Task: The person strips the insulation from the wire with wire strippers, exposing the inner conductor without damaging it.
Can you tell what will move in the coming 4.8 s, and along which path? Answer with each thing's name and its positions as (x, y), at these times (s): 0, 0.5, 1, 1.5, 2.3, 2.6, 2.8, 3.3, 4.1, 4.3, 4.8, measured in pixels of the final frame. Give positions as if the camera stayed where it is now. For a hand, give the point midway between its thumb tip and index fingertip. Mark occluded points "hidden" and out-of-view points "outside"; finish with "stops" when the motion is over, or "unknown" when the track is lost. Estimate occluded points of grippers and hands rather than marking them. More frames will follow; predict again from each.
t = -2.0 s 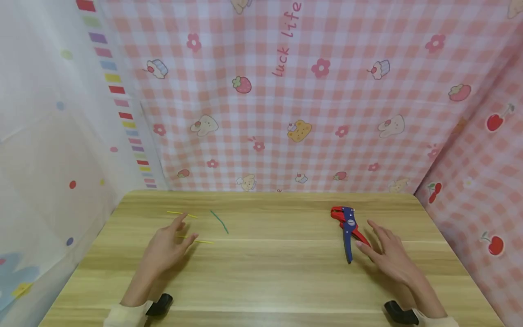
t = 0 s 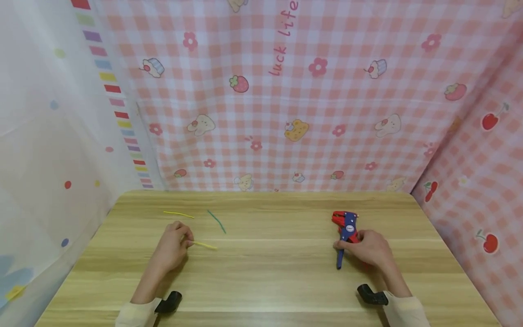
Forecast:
red and blue wire stripper: (348, 232) (343, 227) (352, 223) (352, 225) (343, 229) (338, 230) (336, 231) (333, 231) (320, 233) (316, 234) (309, 236)
long yellow wire: (199, 243) (204, 237) (205, 235) (207, 232) (219, 232) (226, 232) (230, 231) (236, 229) (247, 226) (249, 225) (255, 224)
left hand: (194, 238) (199, 236) (199, 235) (203, 232) (217, 234) (223, 233) (226, 232) (233, 230) (243, 228) (245, 227) (251, 225)
right hand: (340, 241) (336, 236) (337, 223) (336, 229) (327, 236) (323, 239) (321, 240) (318, 241) (306, 245) (303, 246) (296, 248)

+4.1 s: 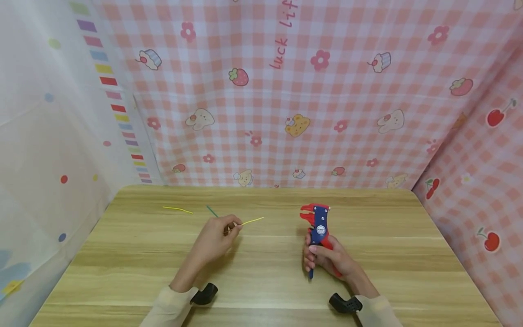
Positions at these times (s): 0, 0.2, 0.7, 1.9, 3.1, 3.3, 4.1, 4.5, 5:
red and blue wire stripper: (320, 231) (316, 232) (309, 233) (302, 236) (302, 239) (302, 239) (304, 236) stops
long yellow wire: (246, 223) (248, 222) (254, 221) (264, 224) (266, 225) (267, 224) (262, 221) (262, 221) (257, 222)
left hand: (242, 224) (245, 224) (250, 222) (258, 226) (260, 225) (261, 224) (255, 222) stops
right hand: (305, 243) (303, 244) (296, 245) (290, 249) (289, 252) (289, 252) (289, 249) stops

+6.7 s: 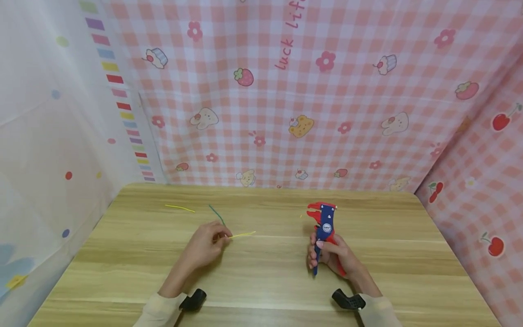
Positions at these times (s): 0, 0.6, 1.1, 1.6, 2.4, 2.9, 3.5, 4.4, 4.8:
long yellow wire: (235, 236) (223, 236) (217, 237) (221, 238) (211, 243) stops
green wire: (219, 215) (219, 215) (219, 215) (219, 215) (219, 215) (222, 218) (222, 222) (229, 222) (237, 222)
left hand: (231, 237) (220, 235) (214, 236) (213, 232) (218, 217) (219, 214) (218, 217) (221, 219) (228, 220)

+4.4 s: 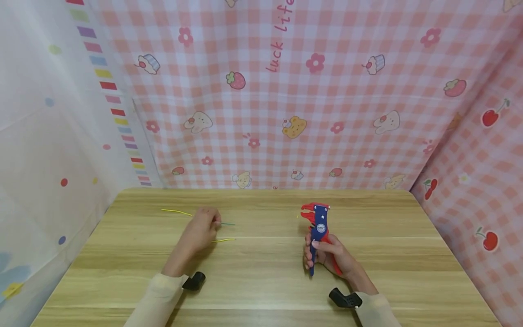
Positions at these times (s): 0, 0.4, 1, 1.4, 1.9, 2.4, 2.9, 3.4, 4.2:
red and blue wire stripper: (320, 229) (319, 230) (317, 230) (315, 230) (312, 233) (309, 233) (304, 236) (299, 239) (295, 241)
green wire: (224, 223) (231, 224) (241, 226) (247, 227) (253, 228) (258, 227) (260, 228) (262, 226) (266, 227)
left hand: (218, 221) (225, 222) (237, 224) (243, 224) (248, 226) (253, 227) (254, 227) stops
right hand: (307, 240) (306, 240) (303, 241) (302, 242) (299, 242) (297, 244) (292, 248) (288, 252) (285, 256)

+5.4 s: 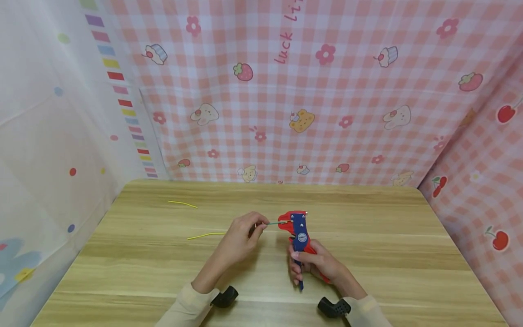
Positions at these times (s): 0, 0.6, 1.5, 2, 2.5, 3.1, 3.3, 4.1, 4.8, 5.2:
red and blue wire stripper: (301, 237) (302, 237) (301, 238) (301, 238) (303, 235) (311, 231) (314, 229) stops
green wire: (273, 223) (273, 224) (271, 224) (271, 224) (269, 223) (258, 219) (253, 217) (238, 218) (229, 226) (228, 227)
left hand: (266, 223) (266, 224) (264, 224) (264, 223) (262, 224) (254, 220) (250, 217) (235, 219) (225, 225) (224, 225)
right hand: (290, 251) (290, 251) (290, 255) (290, 254) (290, 249) (298, 245) (300, 243) stops

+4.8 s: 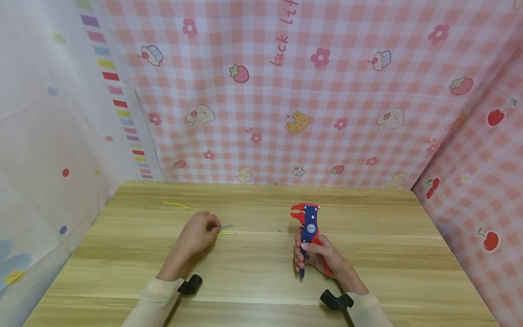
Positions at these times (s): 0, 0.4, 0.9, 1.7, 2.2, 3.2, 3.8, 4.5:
short yellow wire: (177, 204) (177, 204) (177, 204) (177, 204) (185, 209) (191, 212) (206, 210) (220, 212)
left hand: (220, 226) (219, 226) (213, 216) (192, 205) (185, 208) (191, 211) (205, 208) (218, 210)

